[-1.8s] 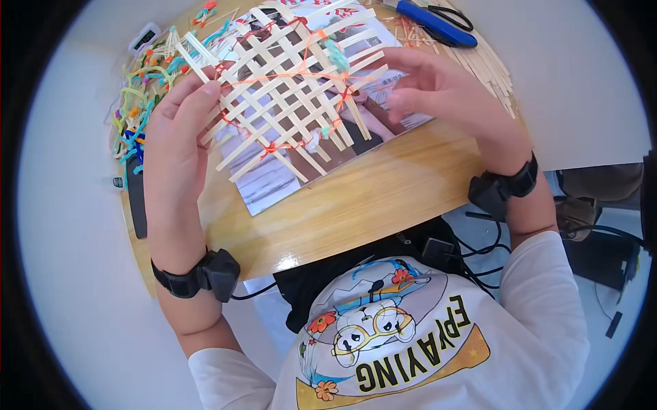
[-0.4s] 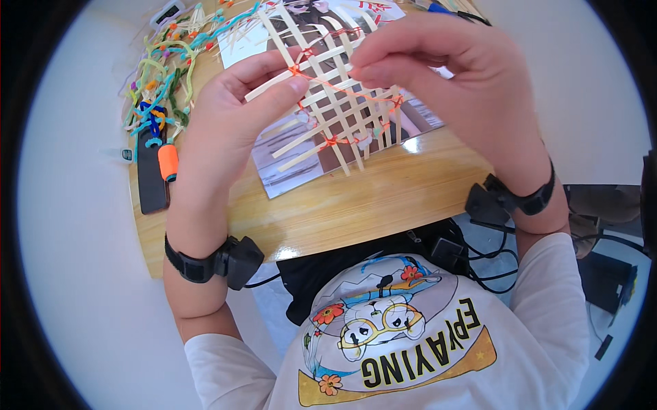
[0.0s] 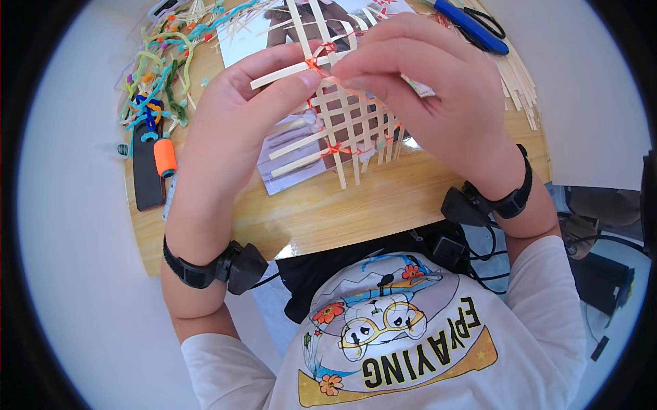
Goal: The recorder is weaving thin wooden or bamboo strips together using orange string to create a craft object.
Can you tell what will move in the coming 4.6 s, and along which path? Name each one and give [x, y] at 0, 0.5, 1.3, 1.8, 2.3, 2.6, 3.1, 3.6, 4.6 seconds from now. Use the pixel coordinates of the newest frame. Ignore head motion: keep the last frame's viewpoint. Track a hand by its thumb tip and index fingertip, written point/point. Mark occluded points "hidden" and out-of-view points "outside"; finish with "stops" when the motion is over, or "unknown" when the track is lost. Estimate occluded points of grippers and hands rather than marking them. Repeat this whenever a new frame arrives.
woven bamboo strip lattice: [347, 111] [356, 112] [359, 99] [352, 98] [352, 106] [355, 104] [360, 104] [352, 112] [360, 117]
orange string: [331, 76] [335, 65] [358, 68] [342, 65] [347, 69] [350, 67] [350, 63] [341, 70] [311, 55]
left hand: [314, 72]/[319, 51] [317, 76]/[325, 56] [311, 73]/[318, 55] [310, 70]/[317, 51] [325, 82]/[325, 52] [328, 85]/[326, 51] [294, 68]/[330, 49] [323, 88]/[324, 64] [274, 36]/[304, 42]
right hand: [361, 77]/[352, 67] [365, 80]/[361, 70] [375, 64]/[373, 49] [367, 76]/[370, 64] [372, 84]/[373, 74] [373, 81]/[372, 69] [374, 70]/[375, 55] [366, 88]/[363, 73] [384, 82]/[363, 65]

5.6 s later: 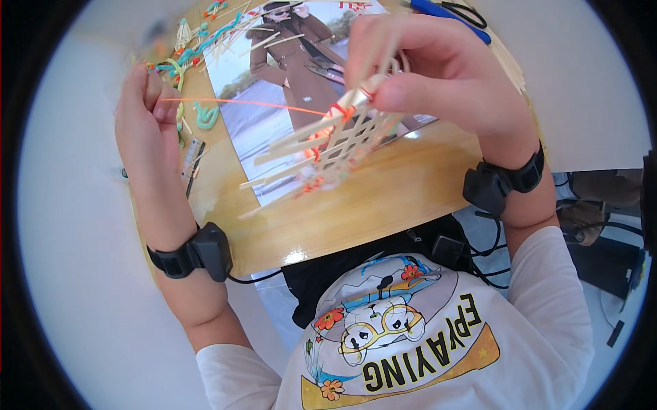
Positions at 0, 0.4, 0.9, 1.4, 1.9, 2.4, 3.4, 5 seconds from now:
woven bamboo strip lattice: [347, 135] [313, 105] [297, 137] [297, 137] [320, 110] [320, 114] [286, 69] [254, 44]
orange string: [241, 102] [226, 112] [228, 133] [333, 113] [338, 126] [350, 139] [378, 64] [323, 91]
left hand: [141, 66]/[141, 96] [159, 64]/[161, 89] [153, 88]/[175, 84] [261, 82]/[261, 63] [309, 144]/[306, 135] [315, 141]/[312, 133] [297, 103]/[291, 101] [262, 87]/[257, 77]
right hand: [377, 86]/[347, 83] [362, 122]/[355, 124] [293, 120]/[277, 89] [302, 46]/[284, 78] [316, 26]/[296, 57] [279, 16]/[248, 67] outside [342, 101]/[338, 109]

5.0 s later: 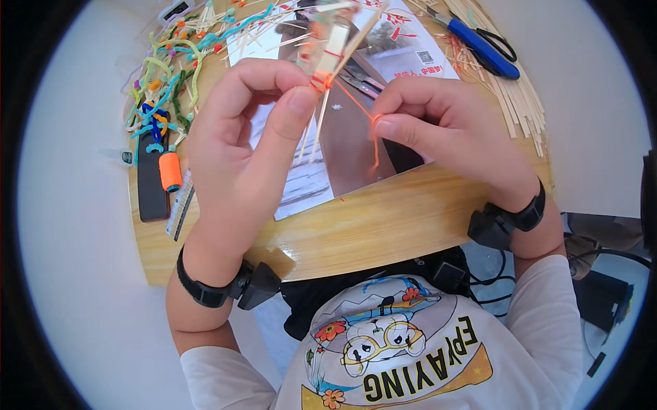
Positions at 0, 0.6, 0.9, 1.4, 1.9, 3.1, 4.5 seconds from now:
woven bamboo strip lattice: [326, 51] [350, 73] [353, 72] [351, 71] [353, 73] [350, 76] [323, 78]
orange string: [364, 111] [347, 113] [346, 111] [347, 123] [345, 132] [367, 71] [361, 107]
left hand: [306, 96]/[299, 83] [269, 68]/[302, 60] [317, 94]/[302, 62] [316, 93]/[299, 76] [313, 100]/[299, 92] [315, 93]/[295, 71] [278, 64]/[272, 66]
right hand: [384, 126]/[376, 132] [357, 124]/[348, 132] [359, 122]/[350, 128] [357, 132]/[351, 136] [356, 140]/[352, 143] [411, 71]/[393, 76] [377, 105]/[368, 113]

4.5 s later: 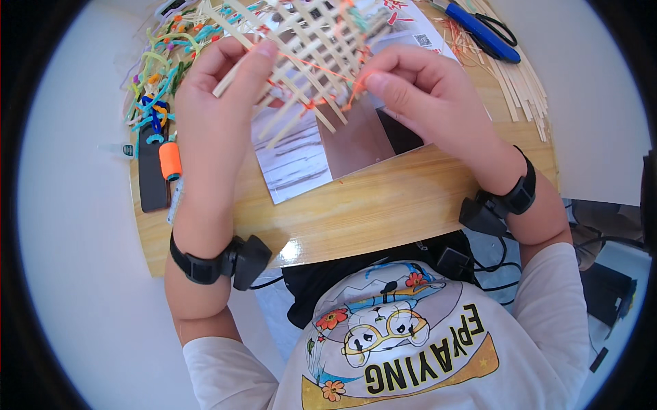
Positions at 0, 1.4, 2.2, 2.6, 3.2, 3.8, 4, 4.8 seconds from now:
woven bamboo strip lattice: [313, 53] [341, 54] [344, 47] [349, 54] [347, 64] [352, 71] [351, 72] [364, 81]
orange string: [357, 86] [371, 56] [342, 58] [350, 65] [349, 60] [362, 66] [351, 68] [377, 124]
left hand: [273, 47]/[268, 50] [289, 57]/[294, 41] [317, 75]/[312, 49] [335, 89]/[321, 48] [339, 97]/[322, 47] [343, 100]/[329, 48] [341, 104]/[326, 48] [328, 111]/[337, 55]
right hand: [373, 84]/[365, 93] [449, 26]/[425, 12] [377, 61]/[369, 48] [369, 74]/[374, 58] [372, 67]/[369, 55] [378, 62]/[375, 49] [369, 71]/[369, 57] [377, 65]/[376, 52]

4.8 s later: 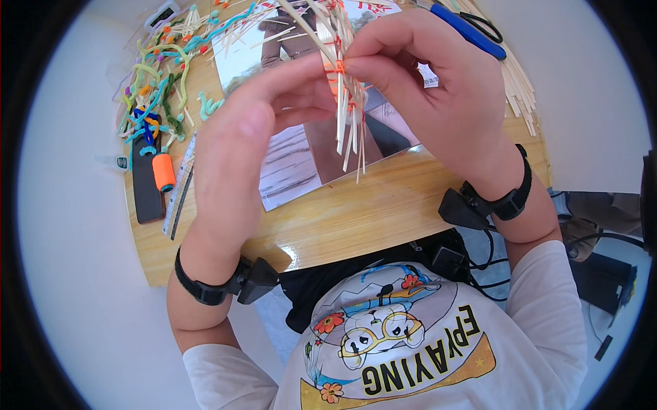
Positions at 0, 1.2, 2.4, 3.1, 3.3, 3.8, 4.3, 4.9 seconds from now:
woven bamboo strip lattice: [344, 87] [333, 109] [311, 127] [332, 108] [328, 104] [337, 111] [333, 100] [321, 89]
orange string: [359, 128] [307, 99] [332, 89] [377, 111] [373, 114] [379, 170] [373, 185] [370, 188]
left hand: [308, 119]/[316, 64] [290, 88]/[304, 84] [259, 71]/[271, 64] [326, 150]/[325, 144] [326, 147]/[331, 140] [319, 157]/[327, 145] [314, 157]/[327, 146] [311, 152]/[329, 140]
right hand: [357, 71]/[355, 58] [353, 96]/[318, 83] [337, 106]/[320, 115] [427, 52]/[393, 69] [429, 96]/[400, 105] [422, 219]/[413, 223] [415, 247]/[404, 254] [417, 260]/[405, 269]

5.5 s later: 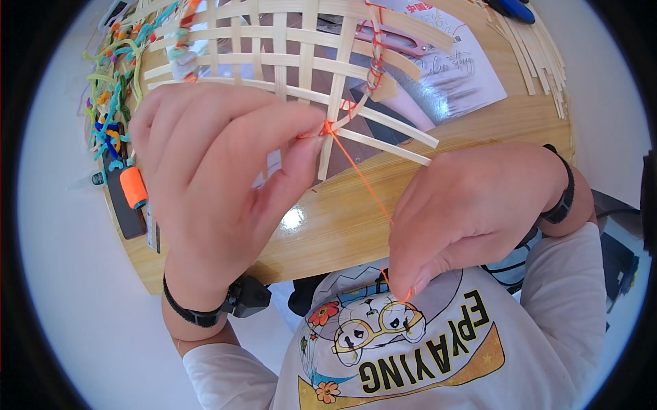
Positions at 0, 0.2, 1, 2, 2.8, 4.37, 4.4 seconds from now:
woven bamboo strip lattice: [282, 56] [298, 70] [300, 73] [293, 77] [286, 79] [268, 81] [269, 81]
orange string: [370, 190] [357, 172] [356, 161] [369, 145] [361, 139] [352, 142] [352, 142]
left hand: [282, 137]/[299, 123] [282, 133]/[292, 117] [292, 127]/[295, 111] [244, 114]/[251, 94] [231, 85]/[218, 81] [221, 124]/[220, 109] [221, 123]/[221, 109]
right hand: [420, 287]/[408, 292] [403, 263]/[394, 268] [389, 240]/[381, 237] [383, 212]/[376, 213] [381, 216]/[377, 214] stops

